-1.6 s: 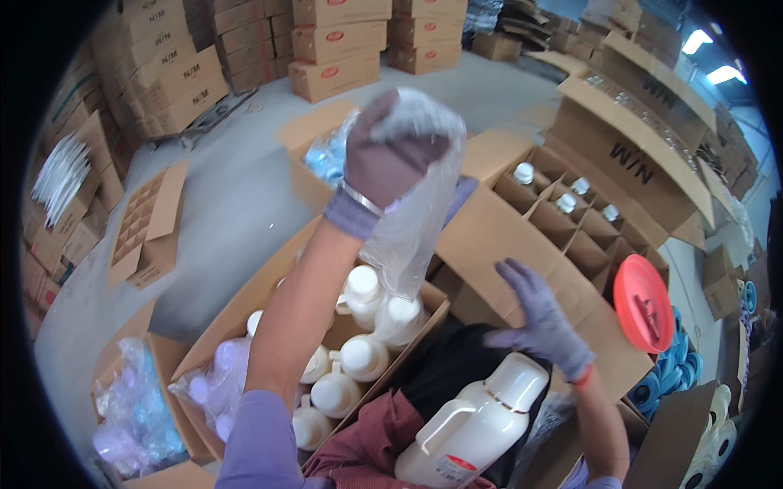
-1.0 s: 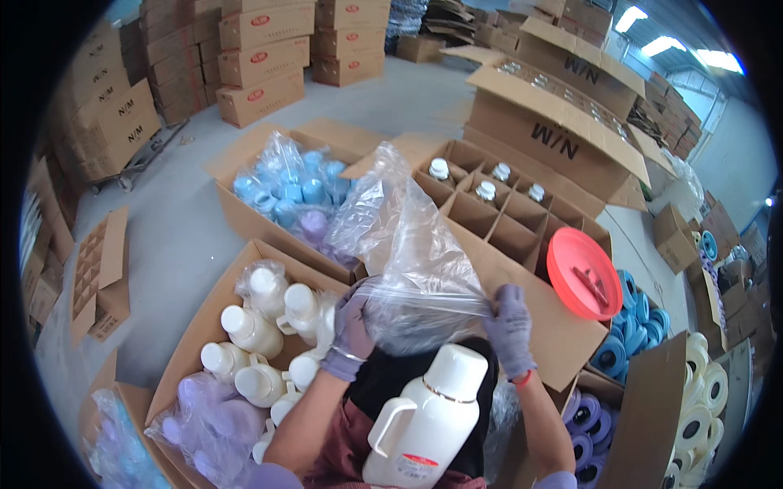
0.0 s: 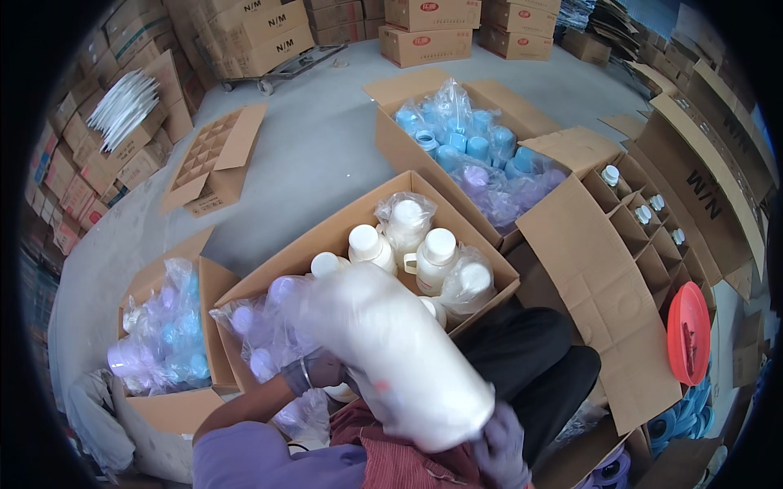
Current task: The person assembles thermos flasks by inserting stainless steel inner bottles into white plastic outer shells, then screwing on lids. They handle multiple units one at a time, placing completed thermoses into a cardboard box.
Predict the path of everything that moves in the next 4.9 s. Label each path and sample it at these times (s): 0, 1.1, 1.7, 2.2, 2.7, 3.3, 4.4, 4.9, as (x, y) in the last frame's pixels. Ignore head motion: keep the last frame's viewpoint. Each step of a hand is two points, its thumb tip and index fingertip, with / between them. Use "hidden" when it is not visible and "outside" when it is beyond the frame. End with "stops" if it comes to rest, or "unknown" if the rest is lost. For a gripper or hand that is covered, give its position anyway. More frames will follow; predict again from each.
white thermos shell with handle: hidden (349, 380) (484, 274) (568, 405) (568, 384) hidden (479, 392) (531, 373)
white thermos cup lid: hidden hidden (361, 283) (574, 276) (688, 339) hidden (687, 332) (687, 332)
silver inner bottle: (641, 216) (641, 216) (641, 216) (641, 216) (641, 216) (655, 210) (490, 456) (541, 382)
left hand: (360, 358)/(373, 341) (335, 392)/(359, 374) (370, 309)/(364, 253) (586, 278)/(595, 264) (668, 306)/(681, 290) (620, 241)/(623, 231) (445, 338)/(456, 317) (497, 364)/(527, 337)
right hand: (474, 431)/(479, 414) (447, 337)/(450, 322) (549, 310)/(550, 291) (596, 415)/(605, 415) (662, 319)/(660, 312) (659, 202)/(670, 184) (475, 474)/(523, 448) (540, 431)/(616, 364)

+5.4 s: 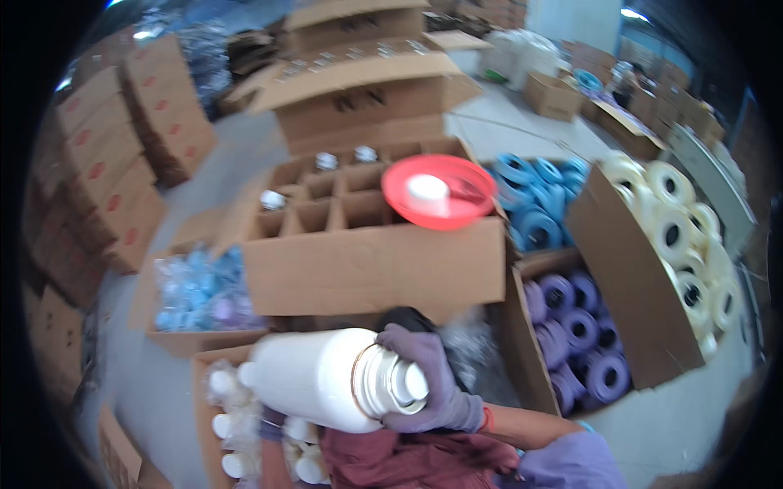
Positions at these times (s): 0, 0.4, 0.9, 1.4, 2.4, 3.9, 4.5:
white thermos shell with handle: (321, 379) (401, 404) (403, 406) (392, 414) (371, 413) (426, 399) (414, 377)
silver inner bottle: (407, 383) (386, 382) (371, 373) hidden hidden hidden hidden
cream thermos base with black center: hidden hidden (695, 307) (468, 292) (369, 362) (496, 367) (491, 354)
left hand: (296, 384)/(286, 351) (380, 391)/(395, 361) (369, 390)/(386, 361) (430, 301)/(439, 276) (351, 412)/(360, 361) (384, 394)/(390, 378) (375, 385)/(382, 363)
right hand: (377, 414)/(391, 343) (490, 403)/(487, 390) (704, 298)/(710, 301) (503, 259)/(508, 205) (403, 336)/(387, 335) (485, 355)/(484, 319) (471, 311)/(453, 314)

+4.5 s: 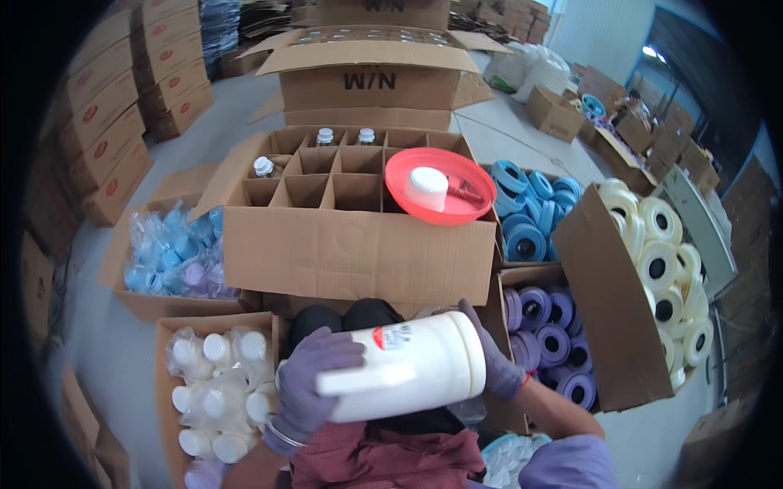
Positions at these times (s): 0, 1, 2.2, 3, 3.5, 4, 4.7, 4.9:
white thermos shell with handle: (394, 370) (350, 348) (310, 329) (301, 341) (352, 385) (321, 360) (337, 388) (359, 404)
white thermos cup lid: (427, 188) (427, 188) (427, 188) (427, 188) (427, 188) (420, 177) (363, 278) (350, 334)
cream thermos base with black center: (470, 355) (416, 311) (368, 311) (356, 322) (351, 319) (280, 290) (320, 463) hidden
small red-handled tool: (465, 191) (465, 191) (455, 190) (369, 326) (433, 159) (438, 171) (444, 189) (444, 189)
left hand: (350, 375)/(359, 352) (301, 335)/(308, 327) (248, 309)/(253, 304) (253, 314)/(262, 311) (304, 393)/(292, 359) (287, 380)/(296, 365) (302, 373)/(291, 345) (306, 417)/(323, 403)
right hand: (452, 309)/(433, 309) (410, 316)/(398, 260) (449, 191)/(447, 179) (365, 334)/(363, 313) (433, 172)/(443, 170) (411, 183)/(420, 149) (367, 257)/(342, 272) (343, 331)/(324, 313)

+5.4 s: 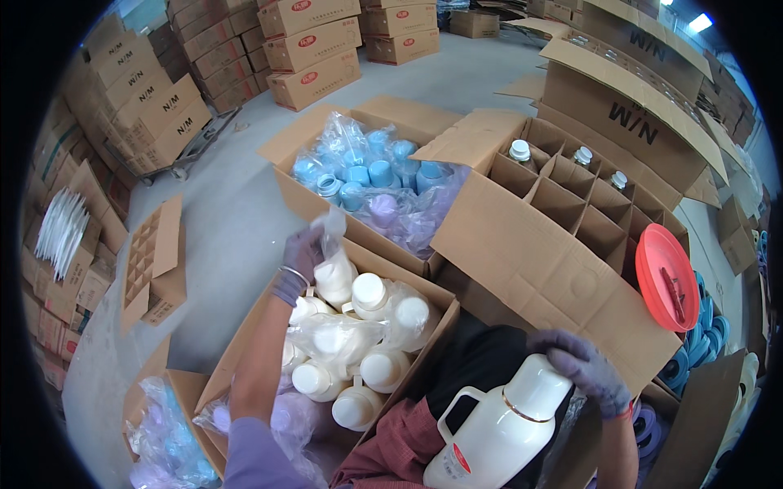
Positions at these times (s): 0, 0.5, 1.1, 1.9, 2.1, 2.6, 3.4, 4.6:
white thermos shell with handle: (492, 440) (491, 440) (491, 440) (476, 433) (344, 438) (290, 439) (315, 434) hidden
white thermos cup lid: (538, 386) (530, 382) (530, 382) (501, 366) (265, 397) (231, 413) (311, 428) hidden
clear plastic bag: (330, 238) (478, 176) (532, 364) (479, 416) (323, 435) (276, 436) (312, 433) hidden
white thermos shell with handle: (357, 407) (357, 407) (357, 407) (357, 407) (357, 407) (357, 407) (360, 396) (524, 357)
white thermos cup lid: (351, 411) (351, 411) (351, 411) (351, 411) (351, 411) (351, 411) (359, 399) (698, 334)
left hand: (316, 226)/(327, 224) (459, 157)/(443, 113) (476, 374)/(489, 351) (423, 425)/(432, 395) (299, 452)/(308, 445) (246, 442)/(239, 430) (292, 442)/(285, 427) (516, 248)/(512, 255)
right hand: (548, 360)/(533, 340) (500, 238)/(507, 223) (553, 428)/(560, 427) outside outside/(407, 477) (385, 436)/(384, 424) (349, 418)/(345, 401) (684, 373)/(719, 309)

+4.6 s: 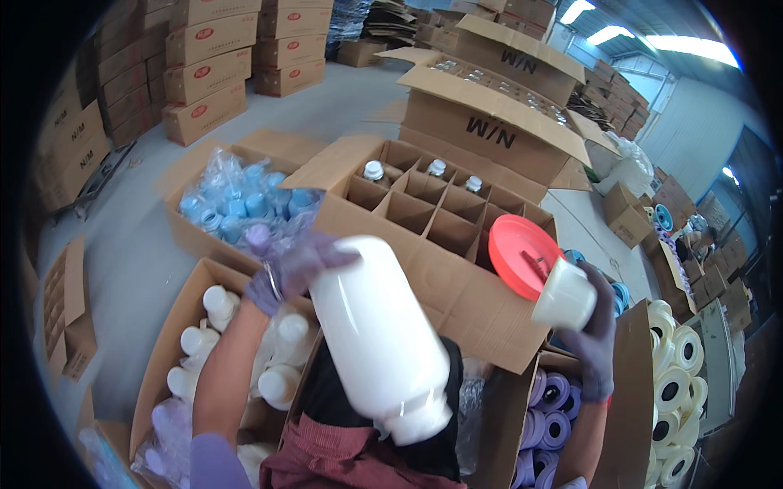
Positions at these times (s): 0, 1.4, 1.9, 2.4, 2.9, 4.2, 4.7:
white thermos shell with handle: (382, 340) (409, 374) (377, 399) (319, 397) (343, 374) (386, 428) (386, 428)
white thermos cup lid: (564, 295) (528, 262) stops
silver inner bottle: (373, 174) (431, 228) (375, 346) (362, 398) (403, 367) (400, 402) (400, 402)
cream thermos base with black center: hidden hidden hidden hidden hidden (633, 372) (443, 305)
left hand: (359, 251)/(362, 259) (364, 210)/(405, 216) (375, 365)/(378, 309) (321, 416)/(316, 363) (354, 394)/(350, 346) (473, 386)/(495, 338) (432, 344)/(426, 298)
right hand: (560, 331)/(583, 269) (486, 239)/(498, 214) (435, 436)/(442, 412) (361, 441)/(372, 368) (378, 394)/(418, 320) (657, 391)/(655, 372) (440, 331)/(454, 298)

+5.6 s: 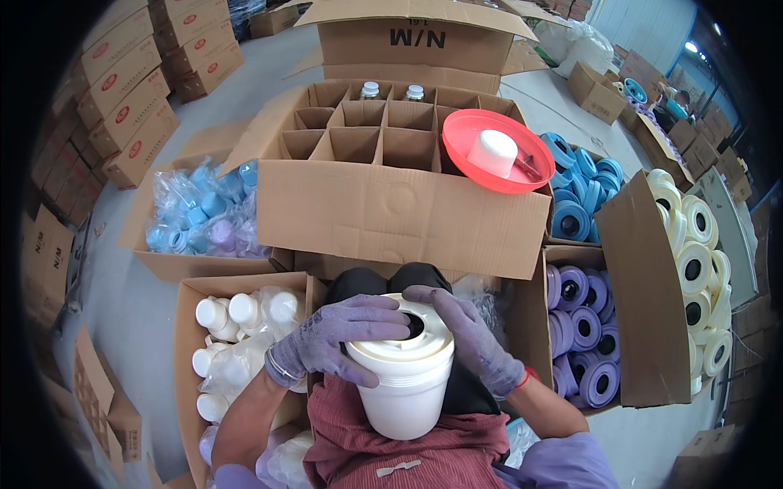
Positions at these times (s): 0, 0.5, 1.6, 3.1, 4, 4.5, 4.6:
white thermos shell with handle: (403, 389) (405, 387) (409, 390) (453, 352) (446, 373) (374, 326) (377, 315)
cream thermos base with black center: (401, 330) (393, 330) (415, 345) (534, 341) (518, 342) (441, 283) (443, 270)
left hand: (372, 393)/(400, 333) (405, 384)/(397, 333) (403, 333)/(407, 298) (408, 356)/(424, 340) (389, 341)/(402, 340) (321, 299)/(325, 294) (315, 294)/(321, 289)
right hand: (432, 302)/(409, 295) (408, 283)/(377, 310) (454, 405)/(435, 370) (527, 299)/(503, 294) (534, 388)/(515, 304) (455, 344)/(438, 263) (443, 304)/(419, 256)

